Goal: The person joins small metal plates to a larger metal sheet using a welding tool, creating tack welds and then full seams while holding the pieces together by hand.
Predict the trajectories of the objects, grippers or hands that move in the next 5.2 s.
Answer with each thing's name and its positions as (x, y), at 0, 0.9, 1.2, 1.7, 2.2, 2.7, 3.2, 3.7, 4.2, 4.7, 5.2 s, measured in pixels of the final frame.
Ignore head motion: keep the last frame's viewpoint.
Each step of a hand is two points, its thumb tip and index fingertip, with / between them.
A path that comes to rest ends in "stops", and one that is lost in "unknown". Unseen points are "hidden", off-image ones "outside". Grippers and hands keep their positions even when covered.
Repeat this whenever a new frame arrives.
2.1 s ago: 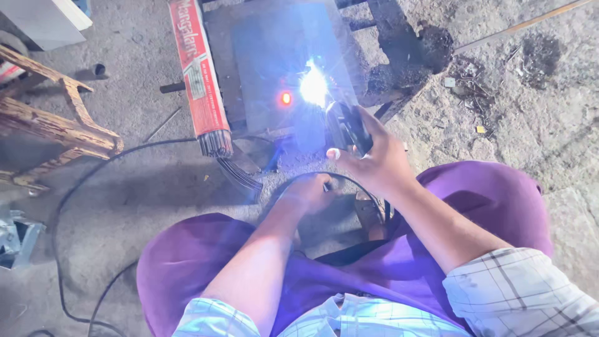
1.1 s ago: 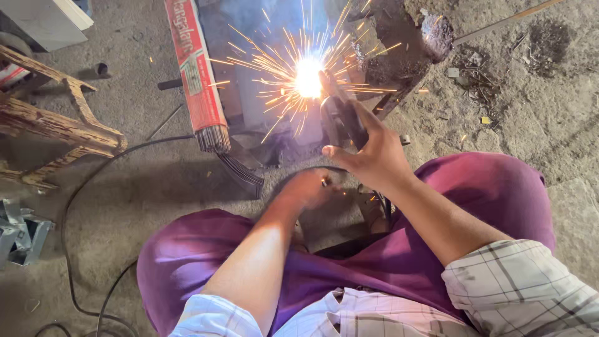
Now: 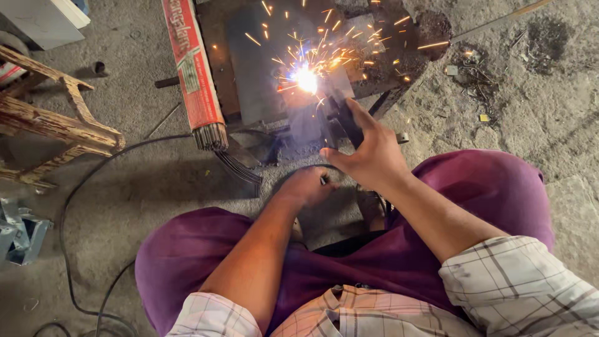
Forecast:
black electrode holder with cable: (344, 116) (338, 117) (351, 107) (410, 74) (364, 50) (336, 38) (344, 39) (341, 37) (341, 42) (338, 39) (350, 34)
left hand: (338, 188)/(327, 184) (338, 187)/(326, 182) (322, 150)/(321, 150) (293, 134)/(323, 135) (302, 130)/(321, 135) (308, 134)/(329, 147) (308, 134)/(329, 148) (311, 133)/(330, 147) (310, 133)/(327, 146) (310, 134)/(331, 148) (317, 135)/(308, 141)
right hand: (325, 153)/(347, 97) (326, 160)/(349, 98) (332, 137)/(355, 91) (434, 60)/(402, 75) (369, 72)/(376, 61) (338, 59)/(352, 35) (336, 60)/(351, 30) (342, 52)/(351, 24) (340, 59)/(349, 31) (338, 60)/(353, 25) (346, 53)/(354, 21)

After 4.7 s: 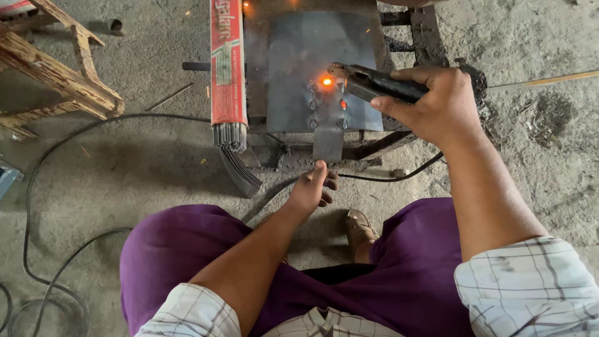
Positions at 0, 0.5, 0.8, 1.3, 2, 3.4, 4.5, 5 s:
black electrode holder with cable: (379, 84) (395, 85) (396, 84) (390, 82) (383, 80) (514, 64) (520, 90) (520, 104)
thin welding rod: hidden hidden hidden hidden hidden hidden (230, 201) (258, 318)
left hand: (319, 162)/(334, 180) (326, 166)/(313, 167) (325, 160)/(327, 173) (327, 158)/(319, 165) (324, 155)/(339, 172) (228, 123)/(222, 128) (242, 262)/(222, 261) (214, 202)/(222, 190)
right hand: (375, 106)/(397, 76) (387, 103)/(402, 74) (388, 104)/(406, 77) (383, 99)/(393, 71) (378, 97)/(396, 71) (484, 95)/(511, 81) (494, 110)/(505, 106) (506, 126)/(529, 104)

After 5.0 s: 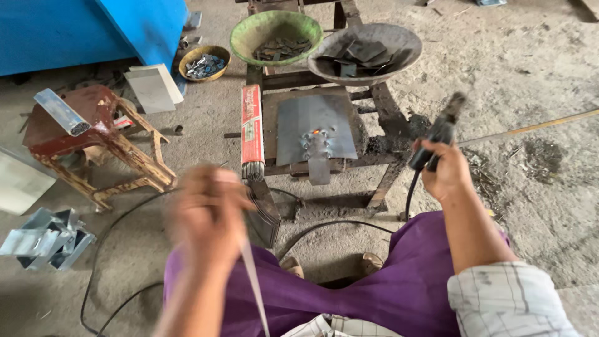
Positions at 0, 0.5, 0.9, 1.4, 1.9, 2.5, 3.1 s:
black electrode holder with cable: (438, 136) (388, 165) (382, 164) (392, 151) (370, 165) (495, 194) (526, 293)
thin welding rod: (251, 271) (338, 172) (338, 175) (333, 161) (301, 117) hidden hidden
left hand: (223, 181)/(228, 176) (324, 192)/(321, 190) (330, 187)/(327, 186) (303, 187)/(305, 181) (247, 127)/(239, 127) (297, 183)/(307, 187) (312, 136)/(317, 142)
right hand: (427, 147)/(444, 135) (383, 182)/(390, 164) (379, 183)/(382, 161) (387, 171)/(393, 154) (369, 176)/(358, 161) (530, 183)/(479, 184) (546, 297)/(552, 317)

